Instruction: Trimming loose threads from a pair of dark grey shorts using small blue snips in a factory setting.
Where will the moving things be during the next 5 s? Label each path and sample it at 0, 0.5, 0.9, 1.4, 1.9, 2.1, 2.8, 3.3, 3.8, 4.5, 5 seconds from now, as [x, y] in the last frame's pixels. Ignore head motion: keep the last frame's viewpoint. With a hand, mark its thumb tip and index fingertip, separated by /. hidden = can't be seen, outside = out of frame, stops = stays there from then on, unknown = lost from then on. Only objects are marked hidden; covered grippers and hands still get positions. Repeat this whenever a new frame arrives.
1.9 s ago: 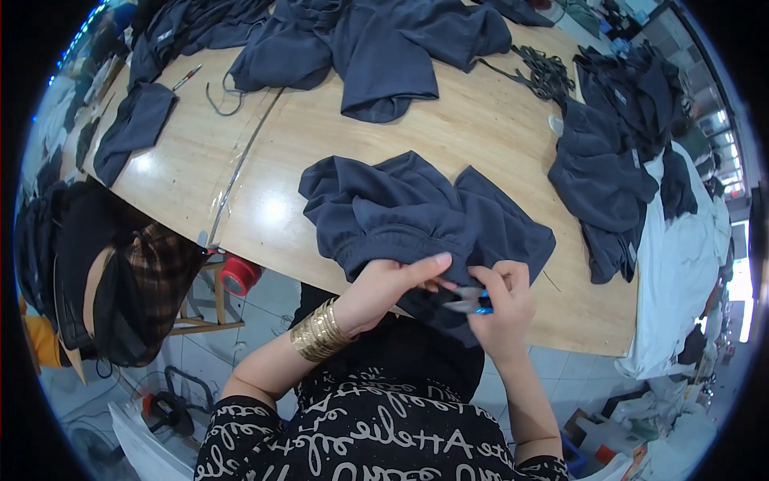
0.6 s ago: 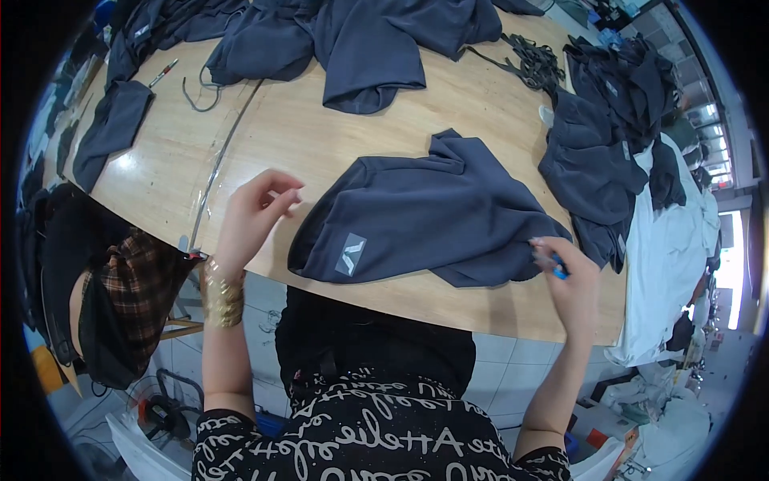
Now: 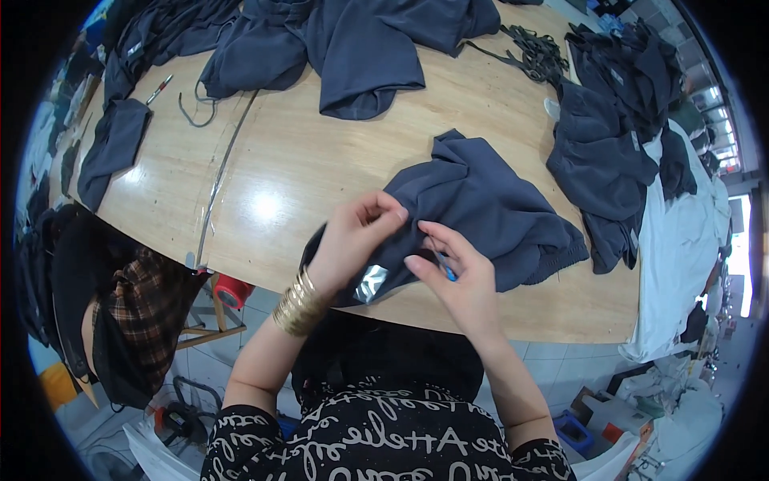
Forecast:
blue thread snips: [445, 266] [521, 246] [547, 260] [532, 287] [516, 295] [515, 295] [519, 296] [512, 295] [543, 290] [543, 249] [443, 324]
dark grey shorts: [463, 216] [482, 237] [499, 249] [512, 246] [515, 245] [516, 245] [516, 244] [515, 243] [511, 243] [478, 233] [472, 230]
left hand: [402, 213]/[402, 216] [439, 248]/[446, 228] [466, 243]/[465, 252] [488, 258]/[478, 273] unknown
right hand: [414, 258]/[422, 241] [493, 250]/[487, 249] [517, 259]/[511, 260] [510, 290]/[534, 264] [497, 303]/[520, 280] [496, 304]/[518, 282] [504, 300]/[526, 286] [504, 298]/[524, 285] [519, 291]/[543, 272] [526, 238]/[535, 231] [448, 303]/[444, 289]

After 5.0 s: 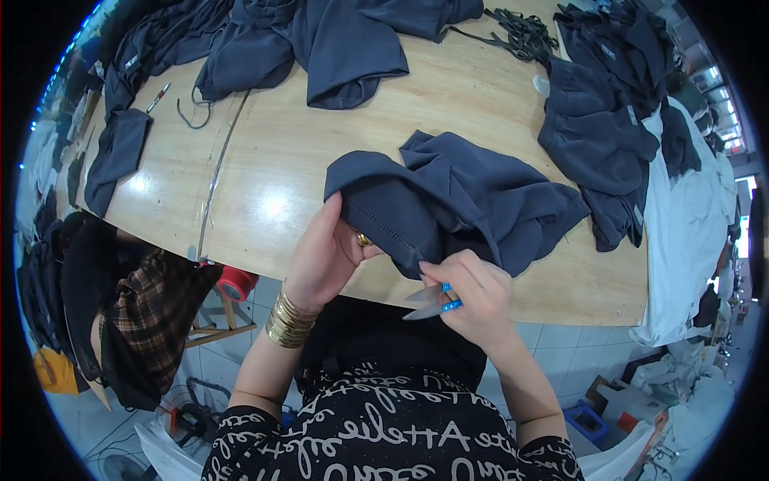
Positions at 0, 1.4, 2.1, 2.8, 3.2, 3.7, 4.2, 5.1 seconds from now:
blue thread snips: [435, 302] [491, 133] [649, 190] [492, 301] [499, 311] [507, 309] [489, 267] [481, 266]
dark grey shorts: [459, 204] [433, 218] [479, 237] [449, 213] [446, 214] [447, 212] [450, 215] [456, 214]
left hand: [334, 193]/[373, 184] [433, 152]/[434, 143] [461, 166]/[446, 168] [413, 195]/[442, 191] [413, 212]/[438, 204] [431, 235]/[435, 208] [434, 244]/[438, 219] [436, 249]/[437, 218]
right hand: [441, 282]/[432, 264] [467, 137]/[463, 134] [610, 182]/[605, 188] [487, 288]/[477, 263] [500, 291]/[492, 263] [479, 285]/[496, 265] [466, 271]/[485, 253] [467, 266]/[487, 249]

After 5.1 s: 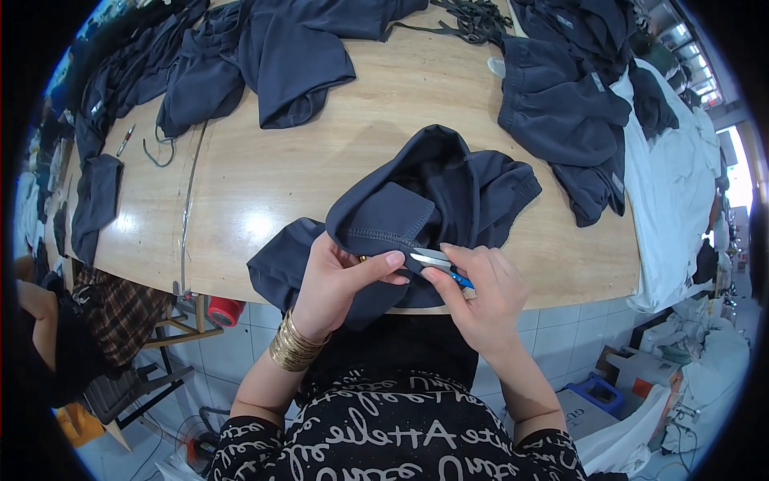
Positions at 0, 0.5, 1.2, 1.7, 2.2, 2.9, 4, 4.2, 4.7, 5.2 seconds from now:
blue thread snips: [445, 267] [456, 265] [448, 264] [451, 264] [449, 263] [458, 263] [561, 196] [559, 193] [473, 194] [706, 117]
dark grey shorts: [411, 219] [411, 219] [410, 219] [410, 218] [411, 219] [412, 221] [401, 241] [392, 227] [356, 188] [532, 166]
left hand: [395, 257]/[394, 225] [397, 263]/[401, 243] [402, 267]/[404, 246] [404, 267]/[407, 245] [404, 267]/[407, 245] [404, 271]/[408, 249] [376, 147]/[389, 180] [330, 114]/[352, 124] [398, 267]/[399, 237] [375, 218]/[391, 223]
right hand: [430, 269]/[448, 250] [436, 268]/[456, 248] [431, 270]/[451, 248] [434, 272]/[454, 247] [431, 270]/[450, 248] [438, 267]/[454, 252] [529, 184]/[519, 195] [530, 186]/[514, 199] [466, 199]/[472, 191] unknown

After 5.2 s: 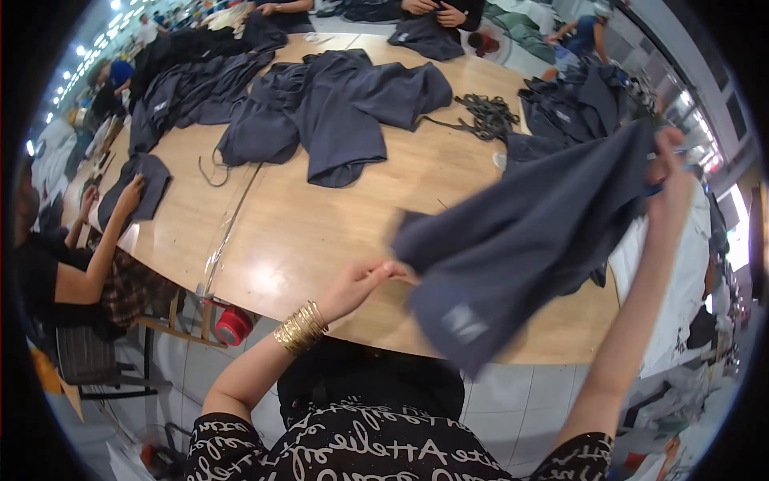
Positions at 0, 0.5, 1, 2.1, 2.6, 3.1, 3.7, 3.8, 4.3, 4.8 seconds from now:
blue thread snips: [658, 174] [482, 153] [370, 83] [510, 327] [428, 265] [381, 215] [379, 218] [378, 218] [411, 266] [403, 270]
dark grey shorts: [523, 247] [561, 210] stops
dark grey shorts: [348, 118] [348, 118] [338, 98] [388, 267] [389, 263] [375, 259] [371, 252] [370, 249] [370, 249] [377, 260]
left hand: [390, 266]/[401, 275] [294, 263]/[290, 248] [309, 262]/[302, 244] [309, 248]/[292, 223] [358, 218]/[359, 210] [358, 208]/[353, 207] [360, 208]/[357, 207] [358, 206]/[354, 207] [291, 268]/[294, 252] [344, 276]/[341, 269]
right hand: [660, 136]/[663, 127] [477, 159]/[473, 154] [360, 86]/[363, 84] [496, 325]/[501, 321] [417, 269]/[417, 256] [374, 216]/[382, 214] [374, 221]/[384, 217] [375, 221]/[386, 216] [410, 268]/[405, 244] [406, 267]/[401, 256]

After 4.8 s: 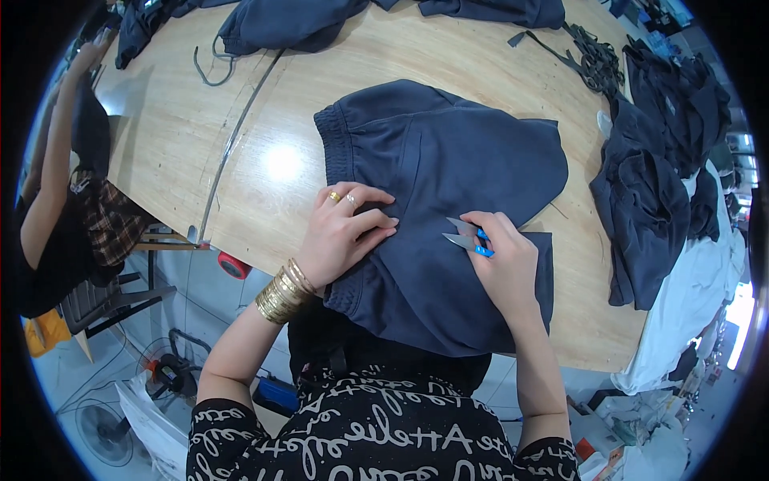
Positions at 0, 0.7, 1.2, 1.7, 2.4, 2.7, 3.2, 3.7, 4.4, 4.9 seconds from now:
blue thread snips: [471, 238] [431, 228] [480, 239] [517, 206] [583, 265] [550, 272] [504, 269] [547, 280] [515, 275] [518, 271]
dark grey shorts: [439, 216] [437, 216] [435, 217] [461, 178] [469, 179] [466, 177] [480, 189] [492, 206] stops
left hand: [388, 229]/[386, 220] [394, 213]/[389, 207] [302, 180]/[293, 174] [309, 231]/[305, 182] [356, 223]/[350, 214] [375, 170]/[367, 144] [437, 215]/[439, 208] [467, 241]/[467, 233] [468, 247]/[469, 241] [467, 246]/[469, 240]
right hand: [474, 233]/[473, 220] [423, 233]/[439, 223] [452, 248]/[471, 220] [509, 198]/[514, 171] [575, 257]/[582, 247] [537, 265]/[542, 246] [473, 244]/[486, 226] [521, 258]/[537, 249] [499, 277]/[523, 266] [504, 271]/[525, 265]

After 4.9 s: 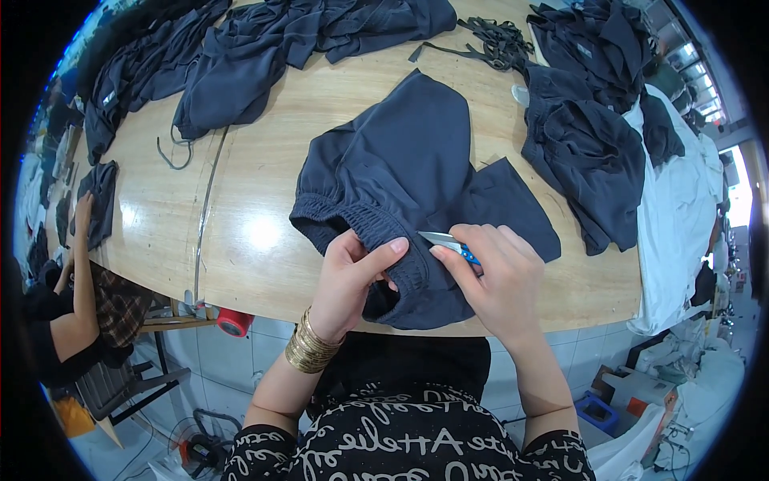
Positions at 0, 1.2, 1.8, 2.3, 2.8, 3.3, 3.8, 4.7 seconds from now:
blue thread snips: [452, 245] [448, 248] [446, 259] [474, 264] [447, 265] [459, 256] [449, 256] [516, 228]
dark grey shorts: [416, 201] [415, 201] [415, 203] [413, 204] [413, 205] [411, 207] [408, 208] [363, 216]
left hand: [397, 238]/[402, 234] [389, 242]/[396, 233] [396, 249]/[399, 241] [396, 248]/[399, 239] [403, 249]/[404, 238] [402, 243]/[413, 246] [398, 250]/[411, 248] [252, 231]/[262, 224]
right hand: [439, 250]/[458, 239] [438, 254]/[455, 230] [423, 264]/[431, 245] [445, 257]/[450, 246] [433, 272]/[434, 247] [440, 269]/[465, 250] [435, 269]/[460, 253] [502, 230]/[507, 230]

